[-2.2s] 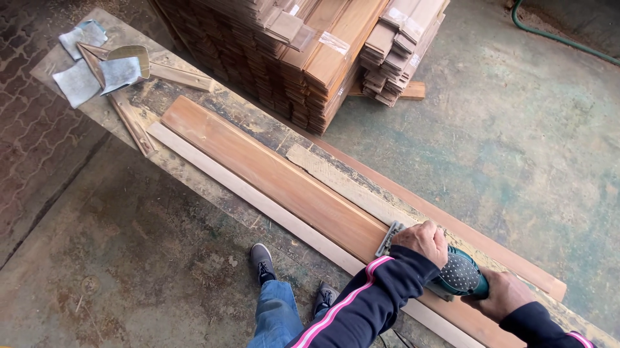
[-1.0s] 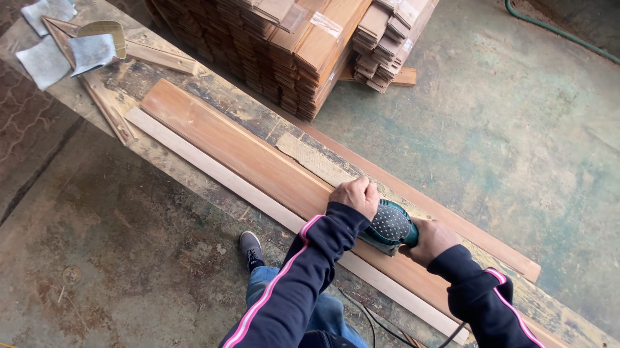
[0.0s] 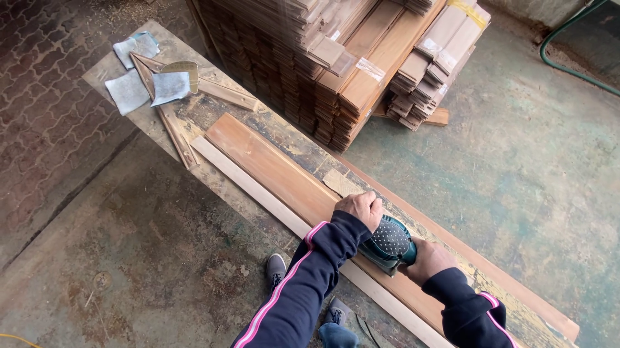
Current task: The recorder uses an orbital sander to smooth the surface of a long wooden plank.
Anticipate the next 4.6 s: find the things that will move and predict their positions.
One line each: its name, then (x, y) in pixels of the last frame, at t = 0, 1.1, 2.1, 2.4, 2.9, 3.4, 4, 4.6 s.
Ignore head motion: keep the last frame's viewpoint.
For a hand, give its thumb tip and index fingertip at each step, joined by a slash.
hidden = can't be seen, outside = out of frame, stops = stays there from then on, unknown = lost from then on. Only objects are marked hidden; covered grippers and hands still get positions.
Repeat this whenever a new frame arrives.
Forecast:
teal orbital sander: (386, 240) (324, 193) (268, 143) (253, 135) (224, 134) (239, 148) (286, 186) (348, 242)
left hand: (378, 198)/(370, 207) (314, 152)/(309, 163) (260, 105)/(259, 116) (246, 99)/(242, 111) (217, 98)/(213, 110) (233, 111)/(226, 124) (278, 147)/(272, 158) (344, 202)/(335, 211)
right hand: (399, 268)/(404, 249) (336, 221)/(344, 205) (276, 166)/(285, 152) (263, 156)/(272, 145) (239, 154)/(248, 146) (250, 168)/(260, 153) (303, 212)/(308, 197) (361, 268)/(368, 251)

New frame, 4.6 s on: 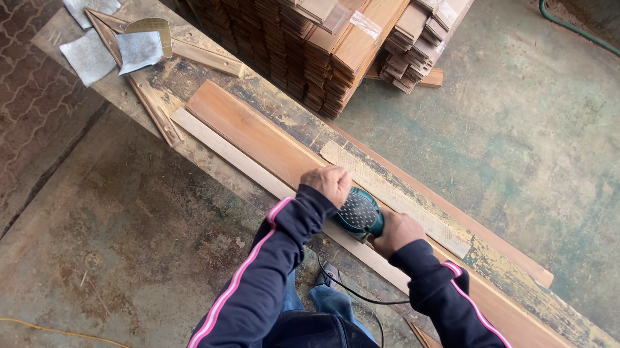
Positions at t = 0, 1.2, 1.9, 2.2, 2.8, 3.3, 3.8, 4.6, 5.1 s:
teal orbital sander: (355, 211) (474, 297) (436, 271) (415, 259) (388, 240) (360, 219) (321, 188) (251, 135) (209, 110)
left hand: (350, 171)/(340, 181) (471, 259)/(461, 267) (423, 236)/(416, 242) (401, 224)/(394, 230) (370, 203)/(365, 211) (342, 180)/(337, 187) (303, 149)/(299, 158) (232, 96)/(228, 106) (190, 70)/(187, 86)
right hand: (368, 236)/(373, 219) (481, 320)/(485, 304) (447, 294)/(450, 277) (427, 283)/(428, 257) (399, 266)/(406, 246) (371, 242)/(382, 227) (334, 213)/(344, 195) (262, 160)/(276, 143) (222, 133)/(233, 111)

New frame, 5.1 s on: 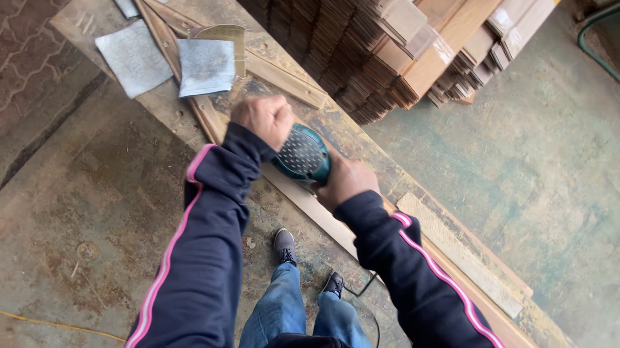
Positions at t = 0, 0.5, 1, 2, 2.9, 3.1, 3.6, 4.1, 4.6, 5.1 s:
teal orbital sander: (299, 155) (410, 291) outside outside outside outside (541, 340) (517, 324) (496, 305) (482, 291)
left hand: (283, 103)/(275, 121) (409, 254)/(393, 264) outside outside (578, 339)/(565, 340) (568, 330)/(554, 333) (551, 308)/(537, 311) (522, 289)/(510, 293) (501, 268)/(489, 272) (490, 252)/(475, 257)
right hand: (313, 187)/(326, 157) (426, 325)/(426, 295) outside outside outside outside outside (515, 347)/(524, 334) (494, 330)/(505, 318) (480, 315)/(493, 302)

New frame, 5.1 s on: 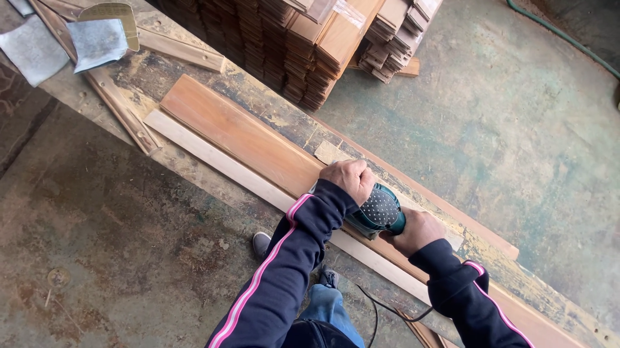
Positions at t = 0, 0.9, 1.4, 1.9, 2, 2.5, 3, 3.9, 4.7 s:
teal orbital sander: (375, 209) (350, 194) (318, 173) (270, 136) (261, 129) (226, 114) (219, 112) (383, 219) (544, 333)
left hand: (367, 168)/(359, 177) (341, 154)/(335, 162) (309, 133)/(301, 143) (260, 93)/(252, 110) (249, 86)/(242, 101) (212, 71)/(205, 87) (207, 72)/(211, 86) (371, 181)/(366, 189) (549, 303)/(540, 312)
right hand: (381, 234)/(394, 222) (360, 217)/(368, 203) (328, 199)/(336, 186) (282, 163)/(291, 153) (275, 157)/(285, 150) (255, 143)/(261, 137) (248, 145)/(255, 141) (409, 248)/(411, 240) (534, 347)/(540, 328)

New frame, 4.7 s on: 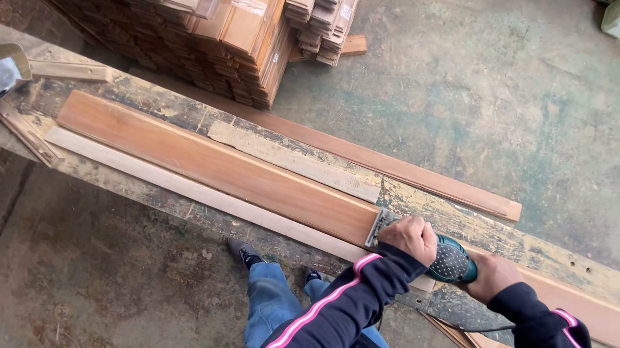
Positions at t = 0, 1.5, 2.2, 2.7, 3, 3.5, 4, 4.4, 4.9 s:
teal orbital sander: (444, 260) (295, 208) (193, 173) (210, 169) (255, 187) (345, 217) (343, 212) (296, 197) (236, 168)
left hand: (425, 222)/(420, 234) (268, 174)/(265, 185) (165, 135)/(165, 149) (182, 128)/(187, 146) (225, 146)/(229, 155) (314, 179)/(315, 188) (316, 173)/(316, 182) (268, 158)/(270, 168) (211, 128)/(215, 140)
right hand: (449, 280)/(459, 260) (320, 229)/(325, 210) (213, 193)/(226, 177) (221, 188)/(234, 175) (269, 207)/(278, 192) (360, 239)/(371, 226) (357, 235)/(368, 222) (310, 218)/(320, 203) (251, 190)/(264, 176)

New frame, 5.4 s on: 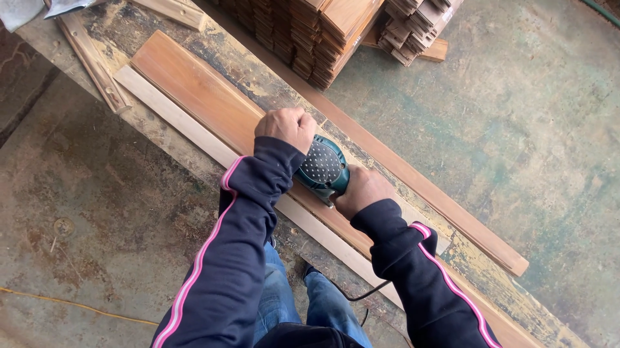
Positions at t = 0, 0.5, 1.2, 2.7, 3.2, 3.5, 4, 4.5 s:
teal orbital sander: (319, 166) (396, 233) (458, 301) (383, 246) (350, 218) (342, 204) (321, 186) (285, 165)
left hand: (306, 113)/(302, 126) (389, 184)/(382, 195) (454, 262)/(449, 265) (371, 200)/(367, 207) (336, 170)/(332, 180) (328, 155)/(324, 165) (314, 138)/(309, 145) (271, 114)/(270, 125)
right hand: (332, 195)/(343, 184) (402, 260)/(417, 247) (455, 324)/(470, 313) (393, 276)/(401, 255) (361, 252)/(368, 231) (351, 236)/(360, 221) (323, 219)/(338, 207) (291, 198)/(308, 185)

